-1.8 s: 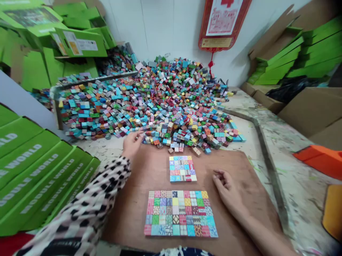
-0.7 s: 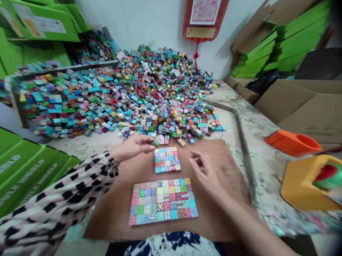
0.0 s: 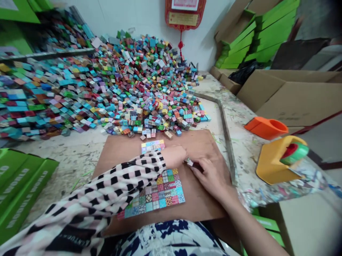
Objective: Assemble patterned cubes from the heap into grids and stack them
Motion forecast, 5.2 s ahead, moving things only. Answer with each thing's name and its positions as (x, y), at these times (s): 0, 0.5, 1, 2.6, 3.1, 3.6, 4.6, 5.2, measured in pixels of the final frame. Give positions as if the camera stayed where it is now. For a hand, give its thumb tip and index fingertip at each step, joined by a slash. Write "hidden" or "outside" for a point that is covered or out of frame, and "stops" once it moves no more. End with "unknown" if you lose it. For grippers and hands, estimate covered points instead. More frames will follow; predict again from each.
small patterned cube grid: (153, 147) (153, 147) (153, 147) (153, 147) (153, 147) (153, 147) (158, 151) (158, 152)
dark patterned cube strip: (190, 163) (189, 163) (189, 162) (190, 161) (187, 160) (180, 155) (183, 161) (170, 151)
left hand: (182, 158)/(183, 161) (185, 163)/(185, 160) (187, 164)/(186, 160) unknown
right hand: (193, 166)/(190, 164) (189, 166)/(187, 161) (176, 132)/(176, 129) (196, 167)/(192, 160) (187, 162)/(186, 161) (181, 172)/(181, 154) (190, 168)/(170, 153) (174, 163)/(163, 142)

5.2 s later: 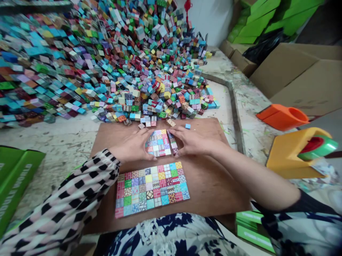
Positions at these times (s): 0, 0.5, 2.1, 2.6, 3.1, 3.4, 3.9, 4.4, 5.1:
leopard-print and yellow cube strip: (171, 122) (171, 122) (199, 138) (193, 131) (192, 135) (191, 137) stops
pinkish brown cube: (142, 126) (142, 126) (142, 126) (142, 126) (141, 126) (143, 126) (137, 122) (186, 134) (193, 125)
left hand: (154, 158)/(156, 131) (155, 160)/(155, 128) (153, 155)/(152, 133) (141, 136)/(141, 128) (142, 128)/(139, 125) (146, 127)/(142, 128) (145, 126)/(143, 121) (184, 143)/(192, 128) (181, 137)/(183, 139)
right hand: (176, 155)/(165, 132) (176, 156)/(166, 130) (199, 142)/(204, 144) (193, 133)/(195, 133) (187, 129)/(190, 126) (192, 127)/(188, 127) (197, 126)/(192, 124) (188, 137)/(190, 137) (197, 125)/(189, 124)

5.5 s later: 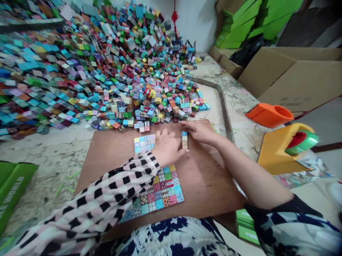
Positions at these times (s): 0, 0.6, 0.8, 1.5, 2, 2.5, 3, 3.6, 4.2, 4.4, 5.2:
small patterned cube grid: (145, 144) (145, 144) (145, 144) (155, 148) (150, 148) (150, 148) (151, 148) (151, 147) (155, 144) stops
leopard-print and yellow cube strip: (184, 140) (188, 142) (191, 144) (179, 141) (172, 143) (170, 144) (170, 143) hidden hidden hidden hidden
light blue cube: (184, 134) (192, 140) (194, 143) (181, 145) (174, 147) hidden hidden hidden hidden hidden hidden
pinkish brown cube: (184, 129) (196, 139) (198, 143) (184, 150) hidden hidden hidden hidden hidden hidden hidden
left hand: (188, 150)/(177, 148) (180, 146)/(184, 144) (180, 147)/(183, 147) (145, 137)/(151, 131) (141, 163)/(143, 136) (141, 164)/(145, 137) (141, 163)/(145, 137) (141, 163)/(144, 137) (156, 131)/(157, 126) (174, 122)/(175, 117) (180, 117)/(182, 115)
right hand: (189, 132)/(176, 125) (199, 144)/(187, 137) (197, 146)/(193, 145) (178, 157)/(175, 133) (174, 160)/(162, 131) (171, 156)/(163, 130) (171, 138)/(169, 136) (169, 140)/(167, 131) (184, 118)/(193, 101) (188, 114)/(187, 92) (188, 113)/(179, 110)

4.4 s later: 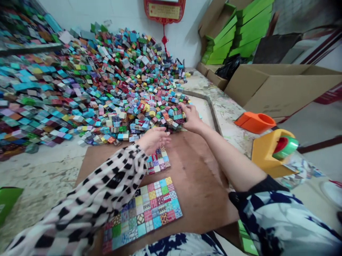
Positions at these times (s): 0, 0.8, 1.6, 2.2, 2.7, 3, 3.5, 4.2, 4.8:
teal and maroon cube block: hidden hidden (190, 155) (195, 161) (194, 165) stops
left hand: (169, 134)/(169, 129) (174, 129)/(176, 126) (185, 160)/(186, 148) (195, 166)/(192, 160) (193, 168)/(189, 165) stops
right hand: (182, 125)/(179, 105) (182, 125)/(173, 122) (197, 167)/(185, 145) (200, 131)/(196, 124) (197, 121)/(191, 111) (199, 122)/(193, 113) (201, 117)/(198, 111) (190, 110)/(194, 110) (193, 109)/(197, 109)

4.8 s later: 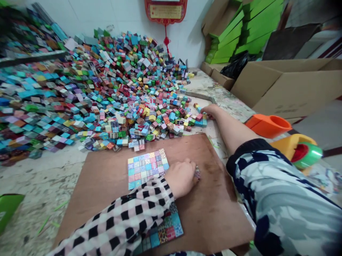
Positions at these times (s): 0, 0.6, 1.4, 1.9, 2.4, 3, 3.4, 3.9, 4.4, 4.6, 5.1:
blue, yellow and brown cube strip: hidden (202, 103) (198, 148) stops
pink cube pair: hidden hidden hidden (202, 118) (205, 133) (218, 145) (215, 166) (213, 181) (211, 175) (204, 171) (203, 172)
left hand: (195, 177)/(192, 172) (196, 177)/(192, 173) (196, 177)/(192, 172) (196, 178)/(192, 172) (196, 179)/(191, 172) (194, 178)/(194, 170) (188, 163)/(195, 159) (183, 173)/(187, 172) (187, 177)/(188, 174) (188, 175)/(193, 173) (186, 174)/(191, 175)
right hand: (196, 111)/(201, 110) (200, 107)/(202, 106) (196, 138)/(195, 137) (201, 120)/(199, 117) (204, 136)/(205, 137) (214, 148)/(215, 148) (212, 166)/(212, 166) (212, 185)/(213, 186) (211, 181)/(207, 177) (204, 176)/(198, 170) (203, 129)/(206, 125)

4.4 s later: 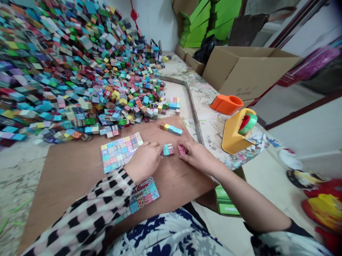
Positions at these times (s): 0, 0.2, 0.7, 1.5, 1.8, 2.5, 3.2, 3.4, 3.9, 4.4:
teal and maroon cube block: (167, 149) (169, 149) (169, 150) (169, 150) (170, 149) (170, 149) (173, 149) (173, 149) (176, 151) (177, 151)
dark red patterned cube pair: hidden hidden hidden (164, 111) (165, 110) (182, 145) (182, 147) (182, 147) (185, 150) (185, 152)
left hand: (160, 154)/(162, 152) (162, 153)/(167, 151) (160, 153)/(165, 153) (159, 154)/(164, 154) (160, 154)/(164, 154) (160, 153)/(166, 151) (161, 153)/(167, 151) (165, 155)/(169, 148) (166, 157)/(174, 148) (166, 154)/(175, 146)
right hand: (181, 154)/(178, 152) (175, 152)/(170, 147) (175, 112)/(178, 109) (163, 113)/(164, 112) (164, 113)/(164, 112) (184, 149)/(180, 141) (184, 153)/(178, 146) (179, 155)/(173, 140) (181, 160)/(173, 144) (177, 160)/(172, 143)

